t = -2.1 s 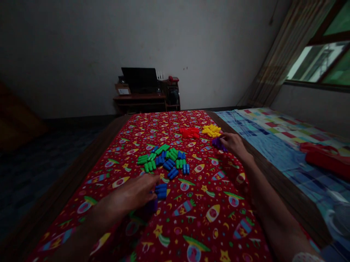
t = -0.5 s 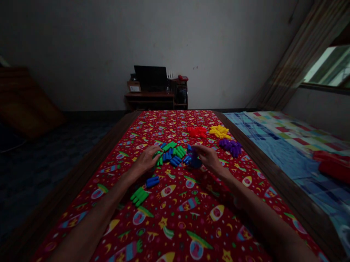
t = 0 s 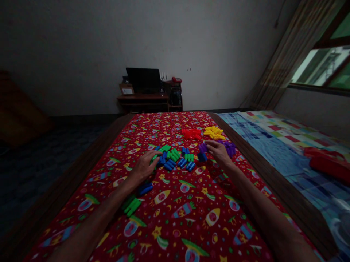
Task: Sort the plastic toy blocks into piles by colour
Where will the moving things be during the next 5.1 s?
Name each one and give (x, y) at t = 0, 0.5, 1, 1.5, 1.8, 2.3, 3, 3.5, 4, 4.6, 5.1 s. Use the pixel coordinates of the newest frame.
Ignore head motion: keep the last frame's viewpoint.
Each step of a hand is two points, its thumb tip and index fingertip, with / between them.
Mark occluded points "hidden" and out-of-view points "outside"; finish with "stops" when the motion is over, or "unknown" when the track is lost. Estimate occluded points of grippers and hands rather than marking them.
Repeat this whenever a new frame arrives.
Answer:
purple toy block: (203, 148) (198, 143) (229, 148) stops
blue toy block: (190, 166) (190, 166) (190, 166) (190, 166) (176, 166) (169, 178) (199, 149) stops
blue toy block: (183, 164) (183, 164) (183, 164) (183, 164) (170, 166) (159, 178) hidden hidden (172, 168) (172, 168) (174, 163)
green toy block: (189, 157) (189, 157) (189, 157) (189, 157) (176, 155) hidden hidden hidden (181, 162) (180, 179) (180, 179)
green toy block: (174, 155) (174, 155) (174, 155) (174, 155) (171, 156) (162, 167) stops
left hand: (160, 158)/(163, 156) (176, 171)/(175, 174) (161, 159)/(161, 160) (145, 154)/(148, 150) (146, 154)/(149, 148) (150, 156)/(155, 155) (151, 158)/(154, 155) (151, 158)/(154, 156) (152, 158)/(154, 157) (150, 156)/(154, 156) (149, 155)/(154, 152)
right hand: (206, 146)/(204, 144) (203, 143)/(201, 139) (233, 142)/(230, 139) (201, 150)/(197, 148) (179, 151)/(176, 149) (170, 164)/(166, 155) (168, 177)/(167, 176) (171, 167)/(168, 164) (184, 147)/(182, 146) (194, 149)/(190, 145) (176, 168)/(172, 163)

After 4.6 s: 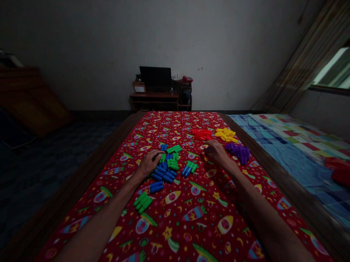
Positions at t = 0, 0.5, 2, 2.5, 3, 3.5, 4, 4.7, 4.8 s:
blue toy block: (186, 171) (187, 164) (203, 148) stops
blue toy block: (170, 176) (170, 176) (170, 176) (189, 152) (202, 151) (202, 151) hidden hidden hidden
blue toy block: hidden hidden (165, 158) (162, 152) (173, 156) (202, 149) (205, 154) stops
blue toy block: hidden hidden (163, 168) (163, 168) (164, 168) (164, 168) (180, 158) (213, 157) (213, 158)
left hand: (161, 155)/(164, 154) (160, 153)/(165, 151) (168, 162)/(167, 156) (167, 155)/(166, 149) (174, 156)/(173, 145) (165, 170)/(169, 164) (175, 162)/(175, 150) (167, 147)/(167, 142) (171, 144)/(168, 139)
right hand: (205, 150)/(201, 146) (186, 168)/(183, 163) unknown

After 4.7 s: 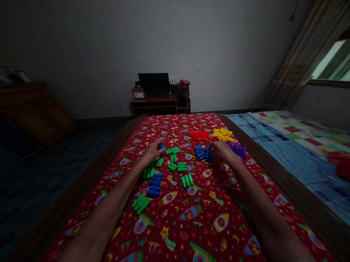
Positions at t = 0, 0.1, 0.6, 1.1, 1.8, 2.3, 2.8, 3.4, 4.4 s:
blue toy block: (154, 191) (154, 191) (154, 191) (159, 184) (166, 175) (163, 168) (173, 163) (199, 152) (201, 151)
blue toy block: (161, 147) (163, 145) (196, 146) (199, 151) hidden hidden hidden hidden hidden
blue toy block: (156, 180) (156, 180) (157, 179) (158, 179) (192, 146) (200, 149) (201, 147) hidden hidden
green toy block: (187, 180) (187, 180) (187, 180) (187, 180) (187, 180) (187, 180) (187, 180) (187, 180) (191, 186)
green toy block: (182, 167) (182, 167) (182, 167) (182, 167) (182, 167) (182, 167) (182, 167) (182, 167) (172, 190)
green toy block: (173, 151) (173, 151) (173, 151) (173, 151) (173, 151) (173, 151) (173, 151) (173, 151) (176, 169)
green toy block: (172, 167) (172, 167) (172, 167) (172, 167) (172, 167) (172, 167) (172, 167) (172, 167) (174, 179)
green toy block: (173, 158) (173, 158) (173, 158) (173, 158) (173, 158) (173, 158) (173, 158) (173, 158) (167, 171)
left hand: (165, 149)/(165, 144) (167, 147)/(166, 141) (172, 169)/(174, 162) (155, 183)/(163, 174) (170, 168)/(171, 163) (166, 161)/(168, 158) (167, 163)/(171, 158) (152, 161)/(154, 157) (170, 175)/(173, 168)
right hand: (214, 151)/(210, 151) (211, 147)/(207, 149) (194, 150)/(189, 146) (205, 153)/(201, 154) (193, 148)/(191, 148) (193, 149)/(190, 149) (178, 167)/(173, 159) (195, 149)/(196, 147) (180, 174)/(172, 165)

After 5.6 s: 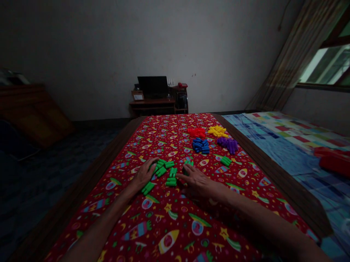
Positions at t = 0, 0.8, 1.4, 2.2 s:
green toy block: (188, 166) (188, 166) (187, 165) (219, 158)
right hand: (184, 186)/(179, 175) (209, 155)/(210, 158) (189, 174)/(184, 166) (220, 153)/(215, 153)

